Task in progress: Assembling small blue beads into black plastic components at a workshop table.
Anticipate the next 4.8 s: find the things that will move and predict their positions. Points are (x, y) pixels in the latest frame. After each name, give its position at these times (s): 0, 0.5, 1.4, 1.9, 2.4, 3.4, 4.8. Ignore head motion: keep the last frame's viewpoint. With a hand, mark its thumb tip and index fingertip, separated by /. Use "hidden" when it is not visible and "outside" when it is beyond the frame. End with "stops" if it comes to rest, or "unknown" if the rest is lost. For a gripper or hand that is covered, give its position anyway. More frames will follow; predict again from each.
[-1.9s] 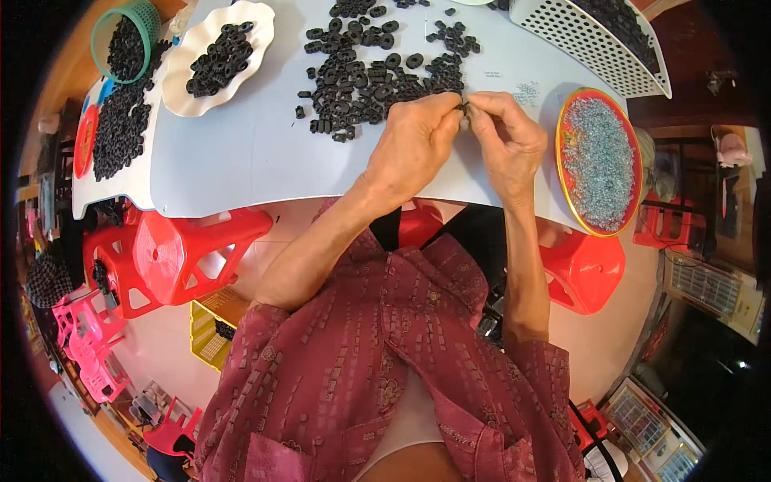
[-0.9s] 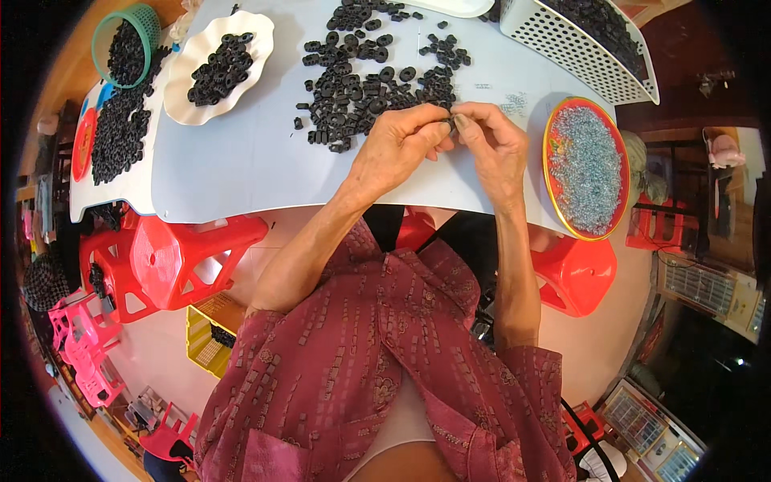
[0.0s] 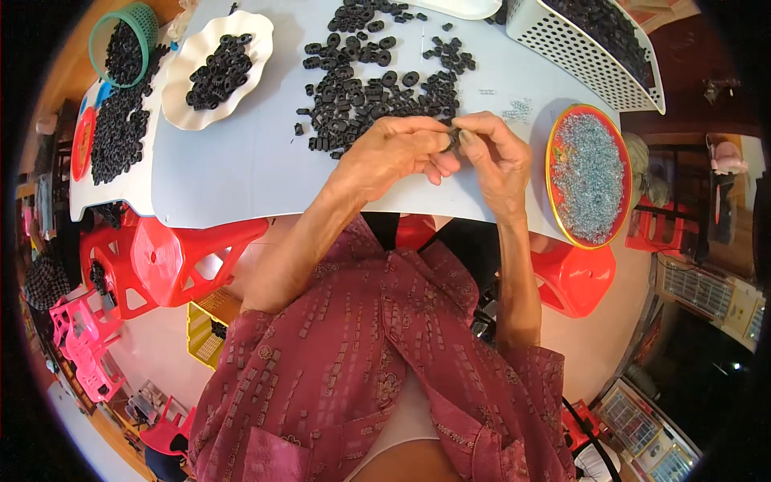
left hand: (442, 135)/(454, 141) (443, 129)/(453, 132) (448, 128)/(451, 149) (443, 126)/(452, 145) (446, 127)/(452, 146) (442, 136)/(454, 132) (439, 122)/(458, 120)
right hand: (464, 137)/(459, 126) (437, 148)/(452, 105) (446, 144)/(461, 113) (444, 145)/(458, 113) (450, 142)/(458, 114) (441, 147)/(453, 110) (448, 143)/(457, 110)

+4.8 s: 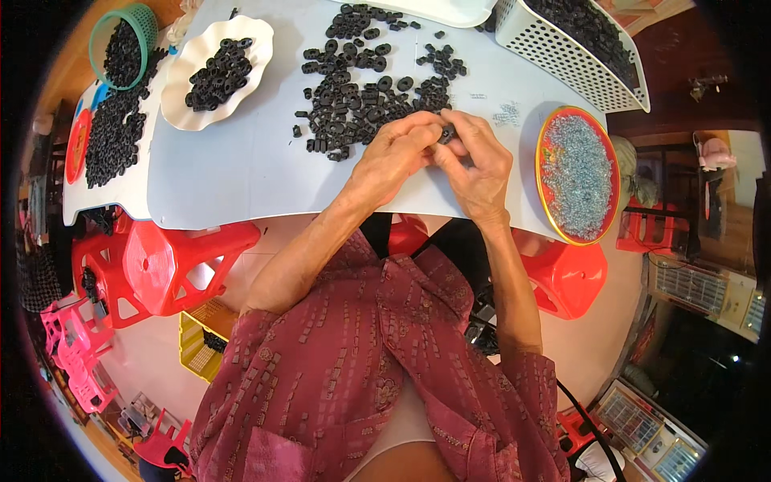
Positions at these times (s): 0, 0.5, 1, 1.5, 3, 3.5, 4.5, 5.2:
black oval plastic housing: (423, 60) (423, 60) (390, 49) (421, 116) (435, 129) (432, 132) (432, 129) (439, 132)
left hand: (431, 126)/(448, 124) (422, 121)/(447, 137) (418, 123)/(445, 138) (408, 116)/(419, 104) (431, 136)/(441, 129) stops
right hand: (439, 146)/(447, 114) (566, 15)/(582, 3) (402, 54)/(393, 43) (435, 129)/(434, 110) (449, 128)/(446, 120) (458, 80)/(454, 73) (443, 115)/(440, 106) (454, 128)/(445, 115)

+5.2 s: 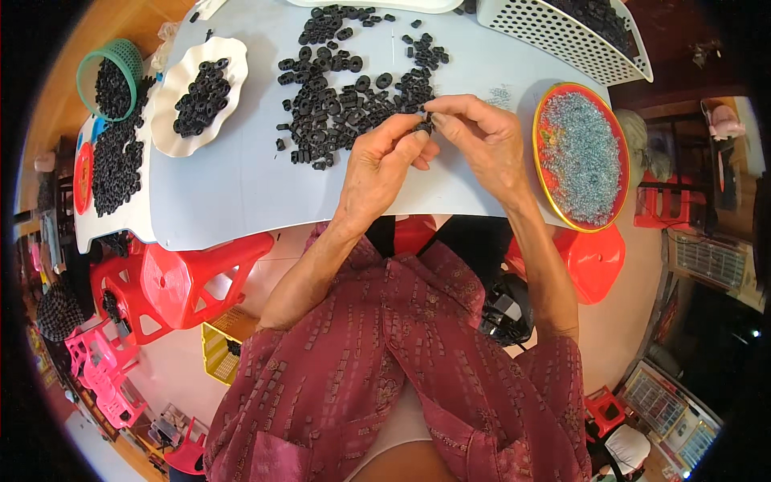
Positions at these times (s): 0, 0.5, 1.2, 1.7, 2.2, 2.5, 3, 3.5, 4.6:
left hand: (421, 136)/(431, 128) (421, 137)/(428, 127) (421, 136)/(432, 128) (422, 139)/(435, 133) (429, 134)/(442, 131) (426, 131)/(438, 126) (421, 125)/(434, 130) (421, 127)/(438, 142) (408, 141)/(424, 156)
right hand: (441, 120)/(430, 107) (443, 121)/(436, 110) (439, 127)/(430, 113) (443, 131)/(435, 120) (446, 130)/(440, 117) (444, 130)/(436, 114) (421, 145)/(427, 105) (429, 146)/(430, 116) outside

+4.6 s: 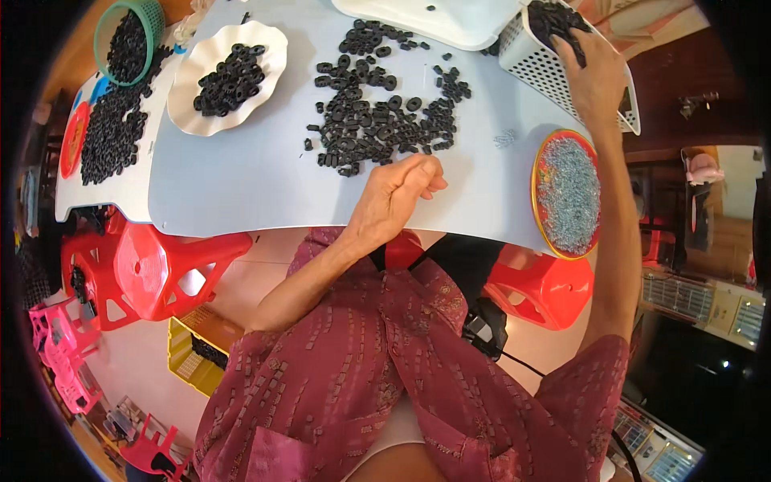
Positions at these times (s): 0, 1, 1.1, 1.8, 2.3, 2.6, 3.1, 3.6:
black oval plastic housing: hidden (419, 96) (424, 95) (428, 161) (428, 156) (428, 153) (429, 157) (432, 159)
left hand: (432, 164)/(439, 179) (427, 164)/(436, 165) (427, 165)/(436, 166) (422, 167)/(427, 157) (424, 161)/(431, 149) (420, 160)/(428, 149) (424, 163)/(433, 158) (428, 167)/(432, 157)
right hand: (554, 43)/(570, 34) (429, 100)/(426, 88) (423, 96)/(419, 82) (445, 162)/(440, 154) (462, 119)/(459, 110) (446, 135)/(444, 128) (443, 147)/(445, 148) (444, 104)/(441, 95)

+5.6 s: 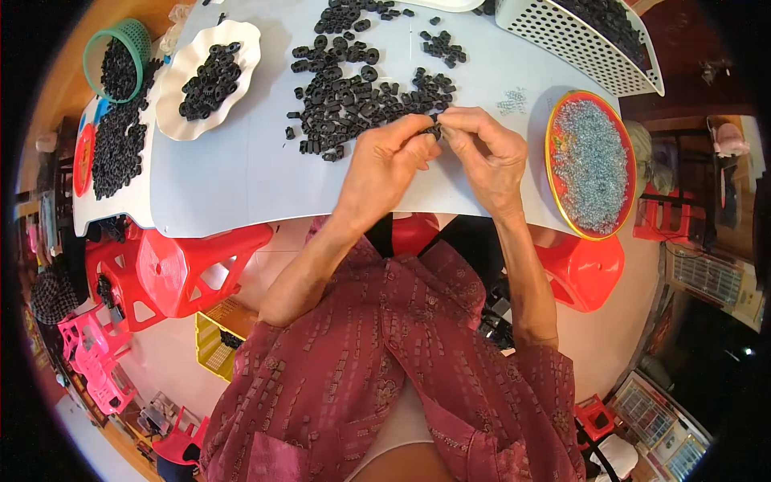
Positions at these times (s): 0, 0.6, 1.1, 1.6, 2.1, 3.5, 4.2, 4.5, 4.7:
black oval plastic housing: hidden hidden hidden hidden hidden hidden (403, 52) (416, 87) (405, 119)
left hand: (427, 138)/(436, 130) (432, 135)/(442, 135) (431, 138)/(443, 140) (423, 134)/(436, 132) (424, 129)/(438, 135) (424, 131)/(441, 145) (423, 134)/(438, 141) (408, 120)/(406, 95) (418, 129)/(413, 102)
right hand: (450, 131)/(444, 119) (451, 131)/(447, 120) (450, 133)/(443, 122) (442, 141)/(438, 118) (426, 152)/(437, 111) (577, 5)/outside (409, 58)/(399, 45) (429, 86)/(421, 76) (420, 111)/(419, 114)

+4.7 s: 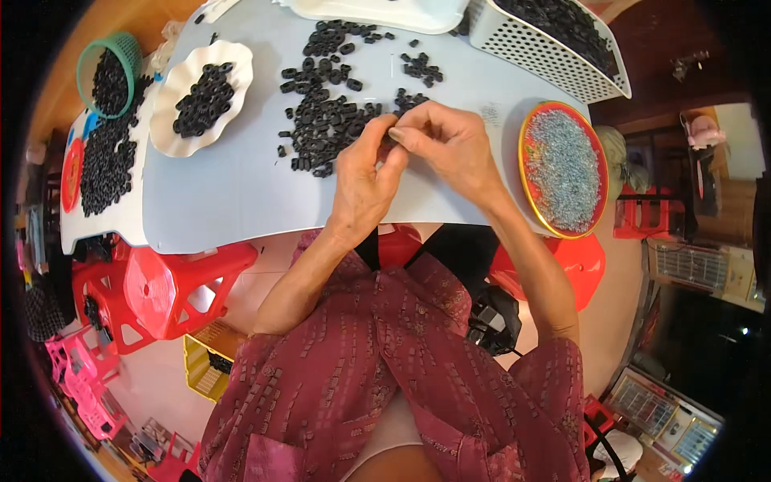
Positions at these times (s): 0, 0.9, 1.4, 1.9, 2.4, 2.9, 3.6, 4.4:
black oval plastic housing: (389, 137) (403, 145) (411, 151) (413, 153) (412, 153) (411, 153) (412, 151) (408, 147)
left hand: (401, 146)/(397, 121) (403, 152)/(409, 141) (408, 159)/(415, 146) (409, 160)/(417, 148) (411, 160)/(417, 149) (411, 161)/(415, 150) (410, 159)/(418, 147) (405, 155)/(418, 147)
right hand: (403, 129)/(402, 132) (488, 75)/(485, 68) (487, 96)/(482, 86) (486, 93)/(486, 80) (487, 115)/(487, 98) (519, 174)/(517, 160) (438, 150)/(436, 140) (403, 113)/(411, 116)

